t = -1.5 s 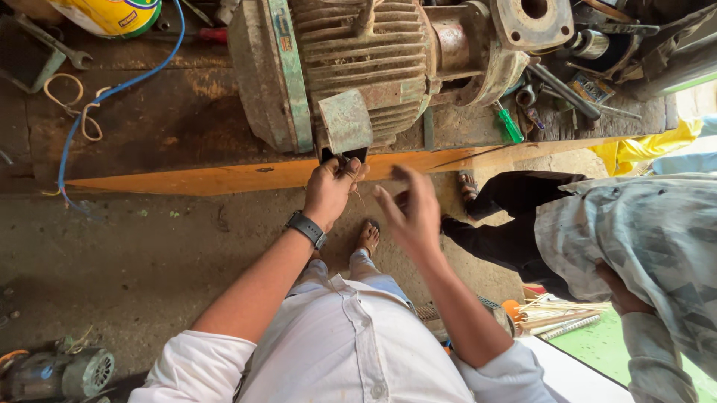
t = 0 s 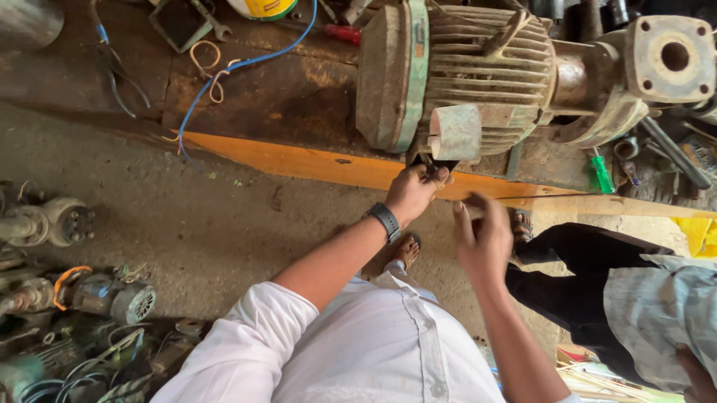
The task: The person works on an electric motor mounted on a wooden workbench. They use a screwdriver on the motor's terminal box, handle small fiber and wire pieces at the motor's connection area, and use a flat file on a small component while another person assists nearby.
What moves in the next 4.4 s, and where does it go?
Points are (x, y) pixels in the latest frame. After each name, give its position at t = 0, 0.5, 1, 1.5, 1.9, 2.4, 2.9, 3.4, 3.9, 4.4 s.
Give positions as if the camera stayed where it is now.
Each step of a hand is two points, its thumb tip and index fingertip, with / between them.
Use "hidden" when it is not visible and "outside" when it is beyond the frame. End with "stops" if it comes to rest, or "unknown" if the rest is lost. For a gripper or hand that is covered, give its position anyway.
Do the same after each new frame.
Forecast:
right hand: (463, 207)/(467, 196) (444, 194)/(443, 187) (443, 200)/(449, 183) (456, 208)/(461, 197) (452, 200)/(440, 205) (444, 201)/(448, 191) (448, 207)/(454, 200) (456, 220)/(460, 211) (458, 214)/(467, 206) (448, 206)/(446, 204)

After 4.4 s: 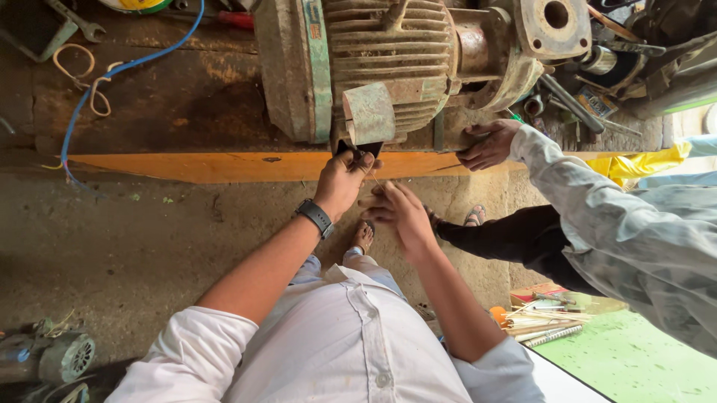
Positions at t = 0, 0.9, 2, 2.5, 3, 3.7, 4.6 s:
bunch of thin motor lead wires: (366, 172) (331, 164) (344, 161) (355, 156) (367, 166) stops
left hand: (371, 155)/(371, 167) (314, 181)/(311, 185) (344, 146)/(346, 158) (348, 147)/(352, 150) (354, 150)/(360, 153) (360, 155)/(366, 159) (360, 155)/(366, 161)
right hand: (381, 187)/(379, 185) (378, 179)/(371, 178) (374, 174)/(368, 176) (384, 172)/(379, 158) (382, 160)/(367, 163) (375, 172)/(373, 160) (376, 172)/(371, 164)

